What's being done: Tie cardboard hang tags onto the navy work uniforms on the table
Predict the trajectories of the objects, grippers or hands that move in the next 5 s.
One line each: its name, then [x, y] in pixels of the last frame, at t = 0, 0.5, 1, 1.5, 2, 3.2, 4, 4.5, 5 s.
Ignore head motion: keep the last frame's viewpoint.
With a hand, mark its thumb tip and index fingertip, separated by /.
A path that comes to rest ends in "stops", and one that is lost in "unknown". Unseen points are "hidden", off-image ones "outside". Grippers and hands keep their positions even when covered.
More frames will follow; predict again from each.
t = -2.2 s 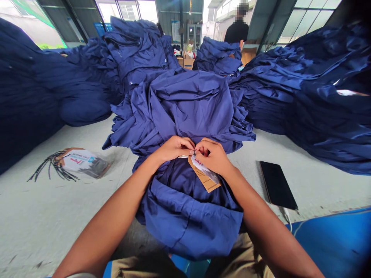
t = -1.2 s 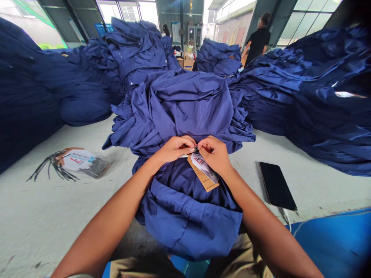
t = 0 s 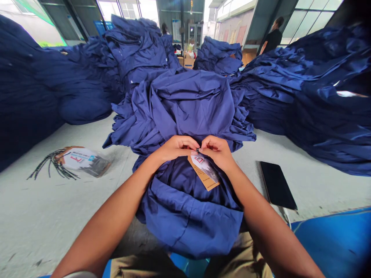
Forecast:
navy work uniform: [191, 210] [191, 209] [191, 209] [191, 209] [190, 208] [190, 207] [200, 224] [199, 153] [200, 107]
cardboard hang tag with string: [205, 170] [202, 168] [195, 168] [191, 167] [189, 167] [188, 167] [193, 174] hidden hidden
left hand: [197, 154]/[198, 149] [198, 151]/[196, 150] [197, 148]/[196, 149] [197, 148]/[195, 149] [197, 148]/[195, 149] [198, 148]/[201, 146] [172, 238]/[163, 209] [151, 152]/[139, 134] [188, 117]/[178, 99]
right hand: [199, 149]/[205, 151] [198, 149]/[203, 150] [198, 152]/[199, 150] [199, 151]/[198, 153] [201, 150]/[198, 151] [203, 146]/[204, 151] [212, 178]/[210, 177] [245, 112]/[238, 113] [237, 82]/[248, 69]

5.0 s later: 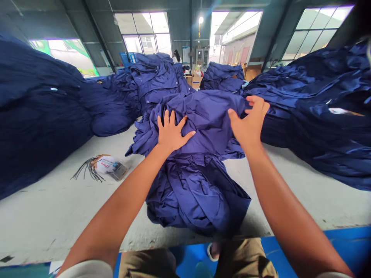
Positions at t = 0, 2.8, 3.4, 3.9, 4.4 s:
navy work uniform: [204, 124] [192, 120] [194, 120] [187, 125] [187, 125]
navy work uniform: [197, 197] [197, 197] [188, 197] [186, 191] [187, 191]
right hand: [233, 106]/[241, 96] [218, 134]/[221, 135] [206, 213]/[208, 208] [187, 222]/[186, 202] [186, 237]/[190, 221]

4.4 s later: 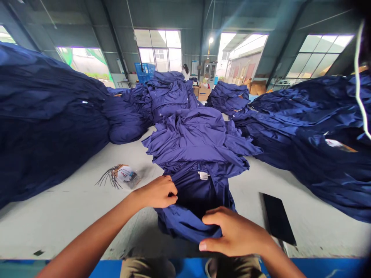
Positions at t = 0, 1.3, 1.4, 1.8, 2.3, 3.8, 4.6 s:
navy work uniform: [196, 205] [195, 220] [195, 220] [195, 220] [195, 220] [194, 211] [192, 210]
cardboard hang tag with string: hidden [123, 177] [122, 174] [138, 165] [204, 187] [220, 199] [214, 201]
left hand: [176, 200]/[170, 205] [129, 204]/[126, 219] [130, 203]/[126, 219] [131, 205]/[130, 215] [184, 195]/[184, 190] [203, 170]/[203, 174] [201, 169]/[202, 171]
right hand: [201, 247]/[204, 233] [117, 183]/[127, 174] [116, 178]/[126, 170] [134, 169]/[138, 161] [201, 195]/[199, 183] [212, 169]/[211, 172] [206, 175]/[205, 178]

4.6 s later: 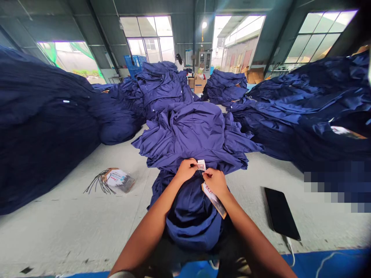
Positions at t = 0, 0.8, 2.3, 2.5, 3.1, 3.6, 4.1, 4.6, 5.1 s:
cardboard hang tag with string: [214, 200] [213, 197] [213, 198] [213, 198] [216, 197] [216, 196] [216, 196] [214, 192] [208, 183]
right hand: [204, 173]/[203, 177] [203, 170]/[201, 173] [200, 170]/[198, 171] [200, 171]/[197, 171] [205, 167]/[203, 168] [197, 163]/[195, 165] [195, 165]/[194, 167] [193, 162]/[193, 163] [197, 152]/[197, 155]

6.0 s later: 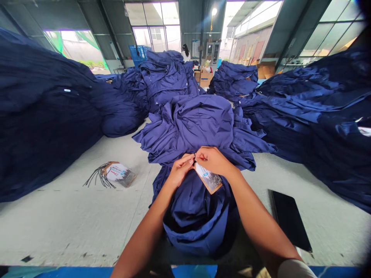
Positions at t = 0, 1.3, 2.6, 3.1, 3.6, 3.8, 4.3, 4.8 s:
cardboard hang tag with string: [209, 178] [210, 180] [214, 184] [213, 183] stops
left hand: [194, 162]/[196, 156] [194, 160]/[194, 159] [201, 171]/[199, 172] [199, 164]/[198, 163] [196, 163]/[196, 164] [197, 164]/[197, 164] [198, 163]/[196, 162] [197, 166]/[196, 165]

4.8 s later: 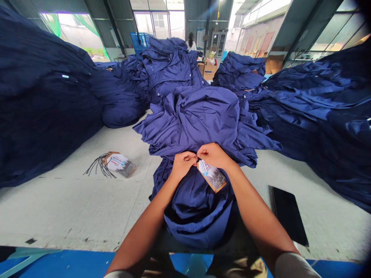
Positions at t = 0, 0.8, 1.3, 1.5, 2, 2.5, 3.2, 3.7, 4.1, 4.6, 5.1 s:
right hand: [201, 156]/[197, 158] [202, 156]/[198, 158] [201, 155]/[198, 155] [201, 155]/[198, 156] [202, 156]/[200, 156] [200, 157]/[201, 157] [204, 156]/[202, 156] [202, 156]/[201, 157] [204, 157]/[203, 157] [205, 155]/[205, 157] [204, 153]/[205, 155]

